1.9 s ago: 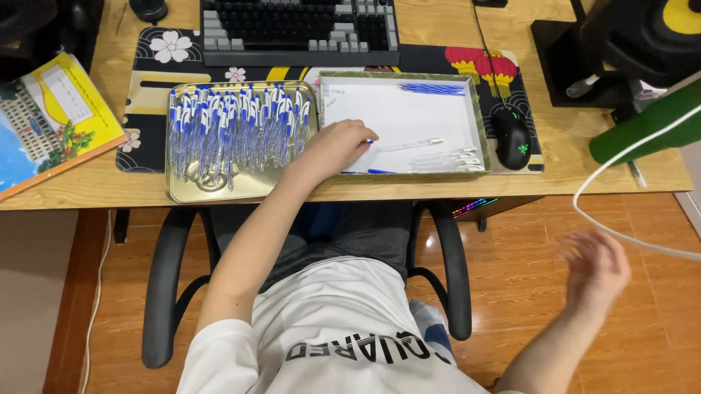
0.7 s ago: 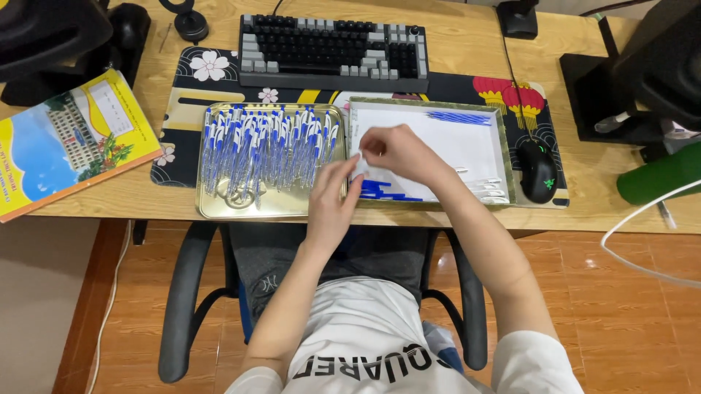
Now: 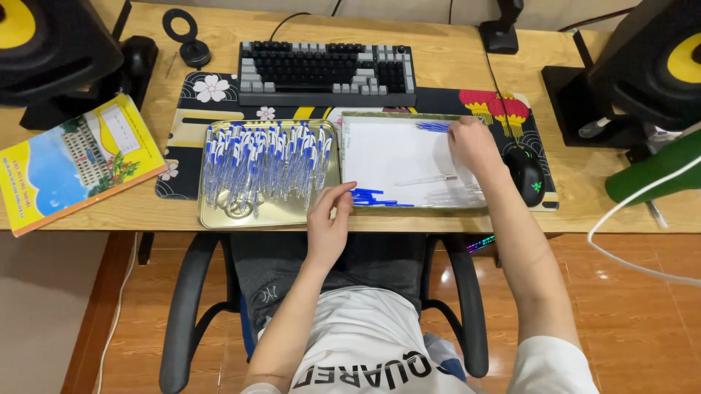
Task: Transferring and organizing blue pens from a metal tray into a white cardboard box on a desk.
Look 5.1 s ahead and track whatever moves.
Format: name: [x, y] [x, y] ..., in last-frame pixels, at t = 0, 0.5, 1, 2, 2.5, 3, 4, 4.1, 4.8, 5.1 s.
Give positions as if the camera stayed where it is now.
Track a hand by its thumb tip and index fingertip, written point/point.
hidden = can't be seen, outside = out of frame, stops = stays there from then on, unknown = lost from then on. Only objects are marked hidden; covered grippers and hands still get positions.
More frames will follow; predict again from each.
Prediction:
clear pen barrel with white clip: [425, 181] [425, 181] [425, 181] [425, 181] [439, 176] [419, 171] [304, 199] [303, 182] [351, 212] [359, 224]
thin blue ink refill: hidden [440, 142] [407, 182] [438, 191] [488, 186] [470, 176] hidden hidden hidden hidden
blue pen plunger cap: hidden hidden hidden hidden hidden hidden hidden hidden [389, 183] [388, 207]
left hand: [349, 194]/[356, 184] [350, 192]/[359, 186] [360, 185]/[368, 176] [417, 193]/[417, 159] [421, 178]/[421, 175] [403, 174]/[405, 170] [317, 205]/[308, 189] [318, 203]/[307, 185] [355, 213]/[361, 196] [370, 223]/[372, 208]
right hand: [447, 136]/[450, 133] [448, 145]/[453, 142] [407, 188]/[394, 179] [437, 194]/[430, 189] [485, 189]/[480, 182] [467, 180]/[462, 173] [365, 150]/[362, 146] [369, 165]/[366, 162] [384, 192]/[380, 182] [377, 217]/[384, 202]

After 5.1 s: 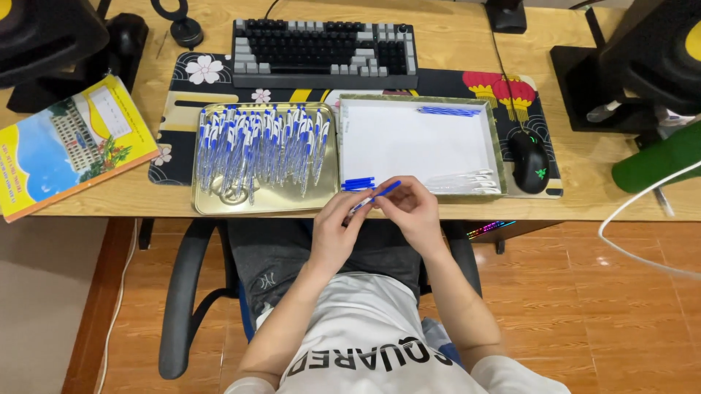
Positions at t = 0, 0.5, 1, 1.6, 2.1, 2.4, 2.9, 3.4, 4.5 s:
clear pen barrel with white clip: [357, 207] [355, 210] [365, 219] [373, 222] [388, 219] [388, 225] [378, 216] [379, 226] hidden
blue pen plunger cap: [388, 189] [383, 195] [391, 214] [389, 221] [400, 214] [397, 222] [390, 213] [402, 225] hidden
left hand: [370, 206]/[372, 190] [365, 209]/[367, 196] [373, 220]/[374, 211] [379, 226]/[386, 213] [388, 225]/[394, 202] [381, 231]/[396, 211] [384, 227]/[374, 221] [388, 230]/[371, 232] [317, 164]/[305, 156]
right hand: [377, 200]/[384, 184] [371, 203]/[370, 195] [381, 222]/[379, 216] [373, 240]/[383, 177] outside [442, 267]/[440, 248] [435, 231]/[436, 182] [434, 239]/[445, 189] [459, 179]/[457, 172]

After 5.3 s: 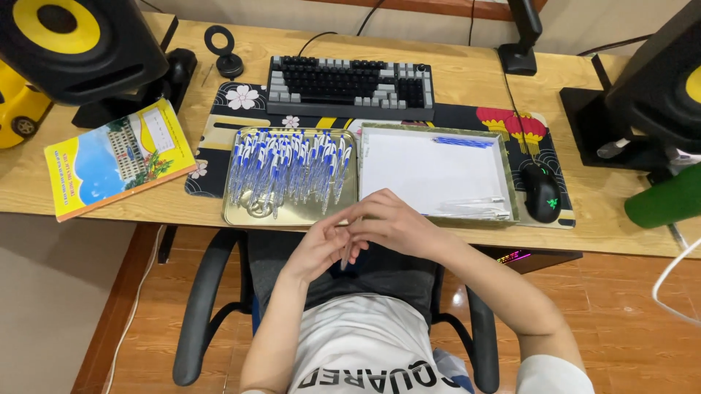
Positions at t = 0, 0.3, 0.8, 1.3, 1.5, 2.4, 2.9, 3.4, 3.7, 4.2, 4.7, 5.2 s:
clear pen barrel with white clip: [347, 250] [336, 227] [317, 224] [337, 220] [355, 221] [368, 222] [363, 227] [358, 223] [359, 225] [354, 221] [355, 213] [353, 216]
thin blue ink refill: hidden hidden hidden hidden hidden hidden hidden hidden hidden [449, 150] [419, 185] [379, 203]
left hand: [352, 235]/[360, 204] [342, 231]/[315, 186] [321, 227]/[308, 188] [339, 223]/[347, 212] [357, 228]/[362, 218] [373, 223]/[379, 217] [373, 229]/[374, 216] [365, 228]/[366, 217] [367, 229]/[368, 219] [361, 225]/[365, 211] [366, 216]/[366, 202] [367, 219]/[368, 205]
right hand: [352, 235]/[346, 229] [363, 169]/[358, 159] [371, 170]/[364, 160] [386, 168]/[375, 162] [377, 183]/[371, 173] [382, 219]/[380, 213] [378, 220]/[373, 214] [464, 151]/[464, 147] [467, 151]/[465, 150] [453, 162]/[442, 154] [418, 186]/[412, 181] [375, 207]/[369, 198]

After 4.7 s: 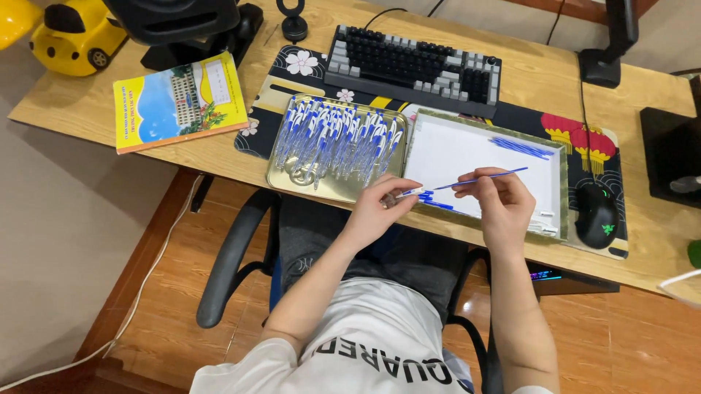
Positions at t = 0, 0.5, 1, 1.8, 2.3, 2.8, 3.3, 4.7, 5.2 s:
clear pen barrel with white clip: [405, 195] [402, 197] [398, 197] [409, 190] [421, 196] [431, 197] [437, 206] hidden hidden
thin blue ink refill: [481, 178] [433, 189] hidden hidden hidden hidden hidden hidden hidden
blue pen plunger cap: hidden hidden [420, 184] [446, 175] [444, 191] [446, 197] [458, 205] hidden hidden
left hand: [417, 200]/[419, 186] [416, 203]/[420, 189] [410, 204]/[413, 192] [424, 192]/[427, 178] [428, 200]/[436, 188] [431, 203]/[433, 195] [438, 216]/[439, 200] [345, 126]/[328, 126] [374, 148]/[374, 145]
right hand: [480, 179]/[474, 173] [428, 193]/[424, 183] [420, 186]/[418, 178] [444, 179]/[448, 167] [450, 186]/[459, 150] [511, 202]/[493, 156] [477, 216]/[475, 164] [516, 176]/[517, 168] [516, 204]/[513, 195]

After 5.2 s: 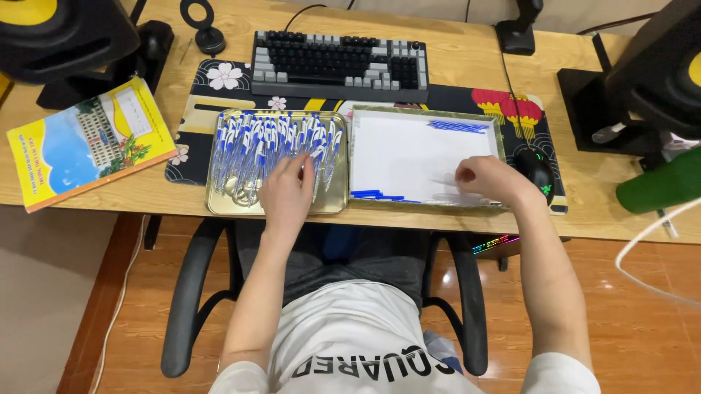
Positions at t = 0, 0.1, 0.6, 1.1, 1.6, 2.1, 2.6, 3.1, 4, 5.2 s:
clear pen barrel with white clip: [449, 180] [450, 164] [331, 199] [328, 187] [341, 190] [363, 205] [357, 207] [348, 199] [325, 179] [360, 211]
thin blue ink refill: hidden hidden hidden hidden hidden hidden hidden hidden [443, 129] [419, 184]
left hand: [311, 161]/[311, 158] [331, 172]/[333, 168] [331, 182]/[343, 181] [340, 194]/[332, 195] [349, 199]/[343, 199] [368, 210]/[367, 205] [364, 211]/[363, 205] [353, 206]/[352, 200] [318, 167]/[325, 157] [373, 212]/[378, 205]
right hand: [461, 187]/[457, 178] [452, 180]/[453, 168] [388, 193]/[380, 186] [356, 146]/[356, 134] [360, 139]/[362, 131] [372, 194]/[374, 183] [372, 198]/[376, 190] [373, 182]/[367, 177] [455, 137]/[452, 130] [389, 197]/[387, 193]

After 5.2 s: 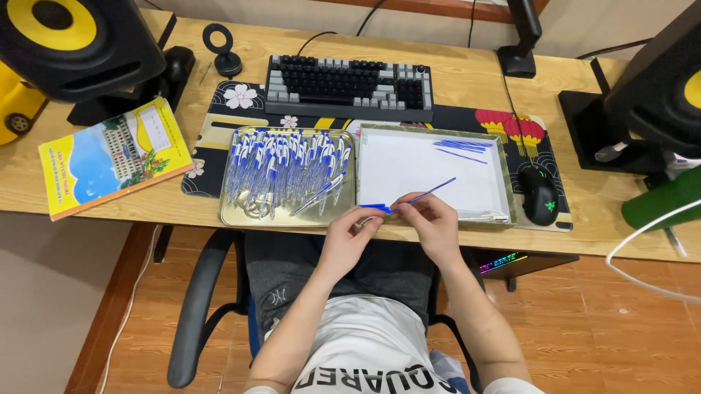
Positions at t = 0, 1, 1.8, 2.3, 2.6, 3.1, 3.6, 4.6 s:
clear pen barrel with white clip: [368, 219] [361, 224] [350, 225] [332, 218] [345, 199] [363, 202] [377, 211] [400, 225]
blue pen plunger cap: hidden hidden hidden hidden [373, 193] [392, 195] [396, 208] [410, 223]
left hand: [381, 220]/[386, 213] [378, 220]/[381, 211] [354, 205]/[358, 190] [335, 198]/[336, 184] [362, 195]/[365, 182] [376, 203]/[378, 193] [382, 216]/[387, 204] [404, 232]/[405, 218]
right hand: [397, 206]/[395, 202] [443, 215]/[443, 207] [451, 214]/[448, 207] [374, 208]/[373, 203] [383, 199]/[377, 192] [392, 200]/[385, 193] [393, 220]/[388, 197] [416, 241]/[406, 181]

